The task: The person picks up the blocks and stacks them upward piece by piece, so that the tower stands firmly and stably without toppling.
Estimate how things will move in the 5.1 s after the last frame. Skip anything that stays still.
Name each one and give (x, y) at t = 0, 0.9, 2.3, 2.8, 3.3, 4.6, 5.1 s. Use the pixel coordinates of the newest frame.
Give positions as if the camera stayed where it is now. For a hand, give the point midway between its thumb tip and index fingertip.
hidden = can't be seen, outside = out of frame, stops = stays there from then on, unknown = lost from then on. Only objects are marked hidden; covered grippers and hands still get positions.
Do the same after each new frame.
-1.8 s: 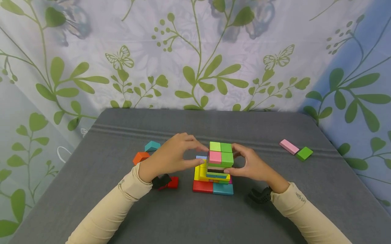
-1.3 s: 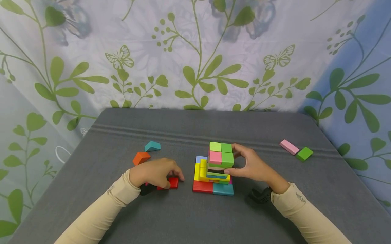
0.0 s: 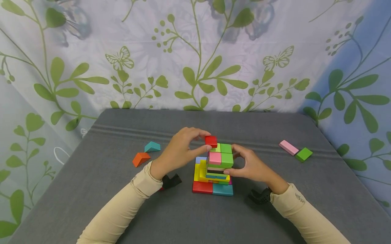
orange-red square block: (161, 190) (161, 190) (168, 179) (185, 155) (210, 140) (227, 146) (227, 146)
left hand: (213, 144) (213, 144) (170, 182) (187, 158) (212, 144) (228, 148) (220, 143)

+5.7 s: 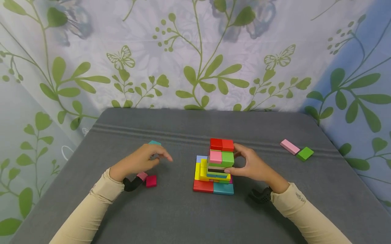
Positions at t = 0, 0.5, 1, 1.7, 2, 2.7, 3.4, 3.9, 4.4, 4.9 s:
light pink square block: (142, 176) (142, 176) (140, 176) (166, 160) (184, 156) (215, 156) stops
magenta square block: (152, 181) (152, 181) (152, 181) (152, 181) (152, 181) (152, 181) (152, 181) (152, 181) (154, 181) (177, 165)
left hand: (166, 161) (146, 178) (142, 180) (166, 162) (185, 158) (214, 159) (213, 155) (170, 170) (157, 183) (178, 168)

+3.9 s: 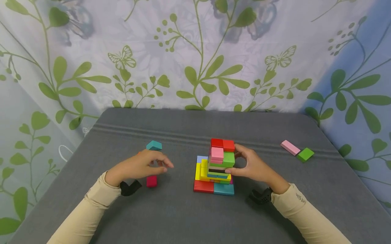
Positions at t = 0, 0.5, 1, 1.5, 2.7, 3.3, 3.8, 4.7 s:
magenta square block: (152, 181) (154, 181) (178, 165) (210, 153) (230, 155) stops
left hand: (171, 170) (157, 183) (179, 168) (209, 155) (230, 155) (214, 146) (216, 147) (218, 160)
right hand: (228, 160) (228, 160) (228, 160) (228, 160) (228, 160) (231, 156) (235, 152) (296, 141)

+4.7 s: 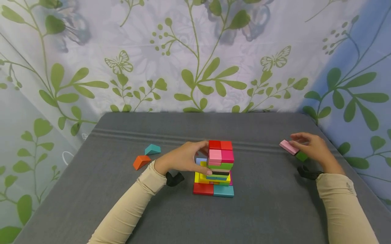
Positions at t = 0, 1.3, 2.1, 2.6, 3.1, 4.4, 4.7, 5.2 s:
long pink rectangular block: (288, 147) (259, 134) (224, 141) stops
long green rectangular block: (302, 156) (302, 156) (302, 156) (302, 156) (302, 156) (298, 154) (288, 149) (272, 133)
right hand: (294, 140) (268, 138) (233, 143) (230, 145) (253, 136) (310, 156) (299, 152) (283, 138)

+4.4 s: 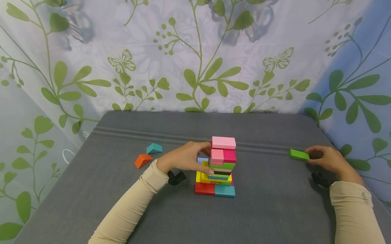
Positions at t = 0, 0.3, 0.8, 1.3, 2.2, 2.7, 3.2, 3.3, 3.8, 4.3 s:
long green rectangular block: (299, 155) (290, 149) (274, 134) (253, 137) (230, 161) (224, 151) stops
left hand: (217, 162) (217, 162) (217, 161) (217, 161) (223, 158) (219, 151) (220, 148) (221, 149) (207, 145) (162, 143)
right hand: (312, 158) (300, 153) (285, 139) (266, 143) (242, 165) (236, 154) (234, 151) (233, 152) (232, 156) (232, 156)

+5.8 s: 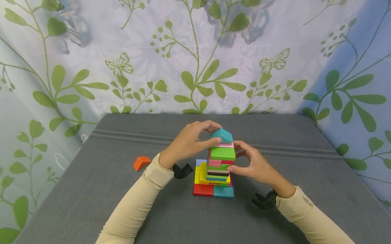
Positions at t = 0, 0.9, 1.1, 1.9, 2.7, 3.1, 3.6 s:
orange triangular block: (142, 163) (142, 163) (142, 163) (143, 161) (182, 148) (212, 147) (221, 151)
left hand: (223, 136) (223, 136) (207, 135) (142, 164) (181, 150) (210, 149) (222, 152)

